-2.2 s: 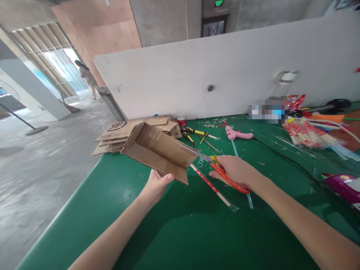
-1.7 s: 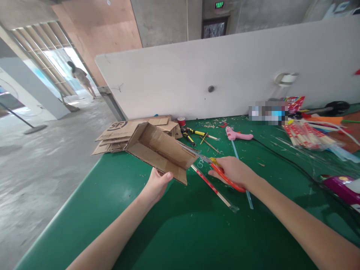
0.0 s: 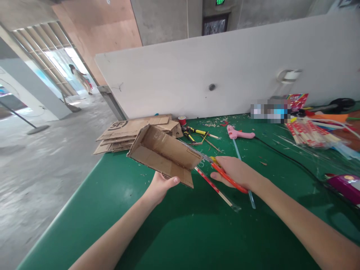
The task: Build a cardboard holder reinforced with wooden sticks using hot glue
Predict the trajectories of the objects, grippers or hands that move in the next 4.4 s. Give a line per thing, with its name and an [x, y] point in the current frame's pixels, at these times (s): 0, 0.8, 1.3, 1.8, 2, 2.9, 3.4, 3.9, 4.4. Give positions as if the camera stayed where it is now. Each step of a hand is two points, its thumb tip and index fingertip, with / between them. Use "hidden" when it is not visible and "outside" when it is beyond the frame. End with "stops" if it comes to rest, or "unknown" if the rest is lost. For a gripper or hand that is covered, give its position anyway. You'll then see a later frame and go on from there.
folded cardboard holder: [164, 154] [165, 153] [168, 157] [168, 156] [169, 155] [169, 156] [169, 156] [175, 158] [175, 159]
left hand: [179, 178]/[176, 158] [181, 178]/[179, 161] [185, 180]/[183, 165] [184, 180]/[181, 161] [182, 180]/[179, 160] [184, 180]/[180, 160] [182, 179]/[179, 159] [187, 183]/[186, 164] [190, 184]/[189, 169]

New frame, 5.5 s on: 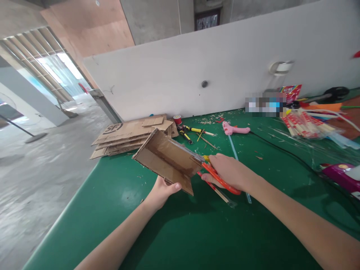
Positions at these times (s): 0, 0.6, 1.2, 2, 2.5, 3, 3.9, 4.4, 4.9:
folded cardboard holder: [166, 159] [166, 158] [168, 156] [157, 145] [159, 144] [152, 148] [187, 144] [181, 156] [164, 135]
scissors with red and yellow handles: [206, 164] [205, 163] [211, 154] [208, 152] stops
left hand: [181, 183]/[181, 166] [179, 183]/[177, 160] [174, 177]/[174, 159] [160, 159]/[156, 148] [151, 156]/[157, 150] [159, 165]/[159, 154] [167, 173]/[157, 144] [169, 177]/[173, 159] [158, 168]/[153, 143]
right hand: [201, 175]/[212, 170] [199, 171]/[212, 169] [204, 158]/[218, 164] [195, 158]/[193, 157] unknown

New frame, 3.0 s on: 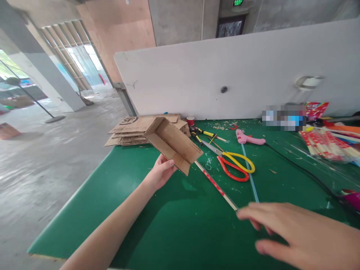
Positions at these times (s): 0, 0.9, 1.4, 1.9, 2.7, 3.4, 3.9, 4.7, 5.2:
folded cardboard holder: [172, 144] [205, 145] [200, 156] [186, 133] [176, 146] [168, 156] [178, 143] [173, 145] [182, 143]
left hand: [175, 161]/[174, 151] [181, 170]/[173, 141] [184, 173]/[186, 157] [175, 164]/[170, 139] unknown
right hand: [248, 229]/[232, 205] [228, 128]/[223, 126] [222, 132]/[212, 127] [192, 155]/[190, 148] [204, 144]/[204, 147] [194, 163]/[199, 168] [198, 157]/[201, 163] [195, 159]/[196, 162] [210, 177]/[212, 178]

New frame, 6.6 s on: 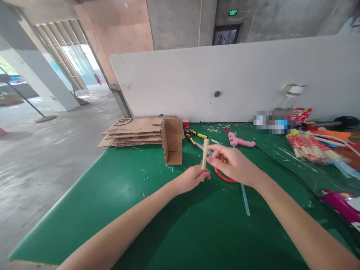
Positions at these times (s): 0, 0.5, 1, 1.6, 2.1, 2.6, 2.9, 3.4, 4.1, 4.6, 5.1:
red and clear chopstick wrapper: [204, 163] [135, 182] hidden hidden hidden hidden hidden hidden hidden hidden hidden
wooden chopstick: hidden [282, 132] [197, 161] [200, 182] [177, 142] [174, 138] [169, 140] [168, 141] [181, 144] [168, 172] [169, 176]
wooden chopstick: hidden [283, 130] [202, 160] [204, 178] stops
left hand: [208, 171]/[209, 179] [137, 179]/[136, 186] [96, 171]/[98, 161] [201, 192]/[203, 193] [179, 136]/[173, 126] [166, 122]/[170, 113] [167, 123]/[168, 120] [166, 123]/[168, 121] [188, 141]/[191, 141] [181, 170]/[179, 175] [179, 176]/[181, 178]
right hand: [207, 157]/[204, 155] [290, 117]/[283, 133] [211, 177]/[197, 174] [221, 159]/[215, 161] [199, 170]/[191, 161] [173, 146]/[174, 151] [170, 146]/[169, 150] [169, 147]/[168, 151] [176, 157]/[175, 161] [222, 165]/[221, 162] [223, 165]/[222, 161]

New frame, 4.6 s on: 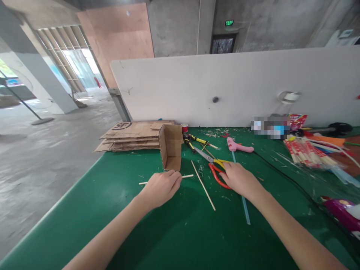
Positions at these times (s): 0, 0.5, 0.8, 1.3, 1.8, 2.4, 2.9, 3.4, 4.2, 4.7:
scissors with red and yellow handles: [215, 164] [216, 164] [219, 161] [216, 173] [215, 170] [214, 170] [213, 171] [225, 160] [212, 172] [212, 174]
wooden chopstick: [166, 179] [167, 183] [166, 181] [171, 167] [169, 167] [163, 139] [172, 140] [179, 157] [182, 161] [182, 163]
left hand: [179, 177]/[177, 182] [178, 183]/[180, 185] [176, 179]/[180, 177] [171, 169]/[174, 171] [171, 169]/[173, 170] [163, 143]/[163, 144] [171, 137]/[172, 133] [180, 159]/[183, 163] [182, 163]/[186, 164] [181, 165]/[185, 166]
right hand: [221, 172]/[221, 168] [223, 171]/[221, 167] [223, 170]/[225, 165] [209, 181]/[216, 176] [209, 177]/[213, 170] [211, 177]/[216, 167] [215, 176]/[216, 166] [225, 163]/[217, 169] [209, 187]/[210, 179] [206, 184]/[210, 180]

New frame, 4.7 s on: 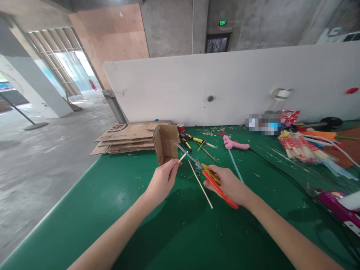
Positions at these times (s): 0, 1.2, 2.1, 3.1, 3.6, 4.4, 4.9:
folded cardboard holder: [166, 144] [169, 147] [174, 154] stops
scissors with red and yellow handles: [207, 173] [212, 163] [215, 161] [208, 146] [201, 136] stops
wooden chopstick: [178, 163] [164, 142] [172, 149] stops
left hand: [177, 165]/[181, 166] [166, 135]/[163, 138] [174, 146]/[172, 148] [172, 143]/[173, 146] stops
right hand: [202, 182]/[206, 179] [209, 170]/[206, 169] [212, 165]/[205, 166] [205, 157]/[206, 145] [201, 147]/[199, 134] [200, 145]/[198, 131] [199, 144]/[199, 131]

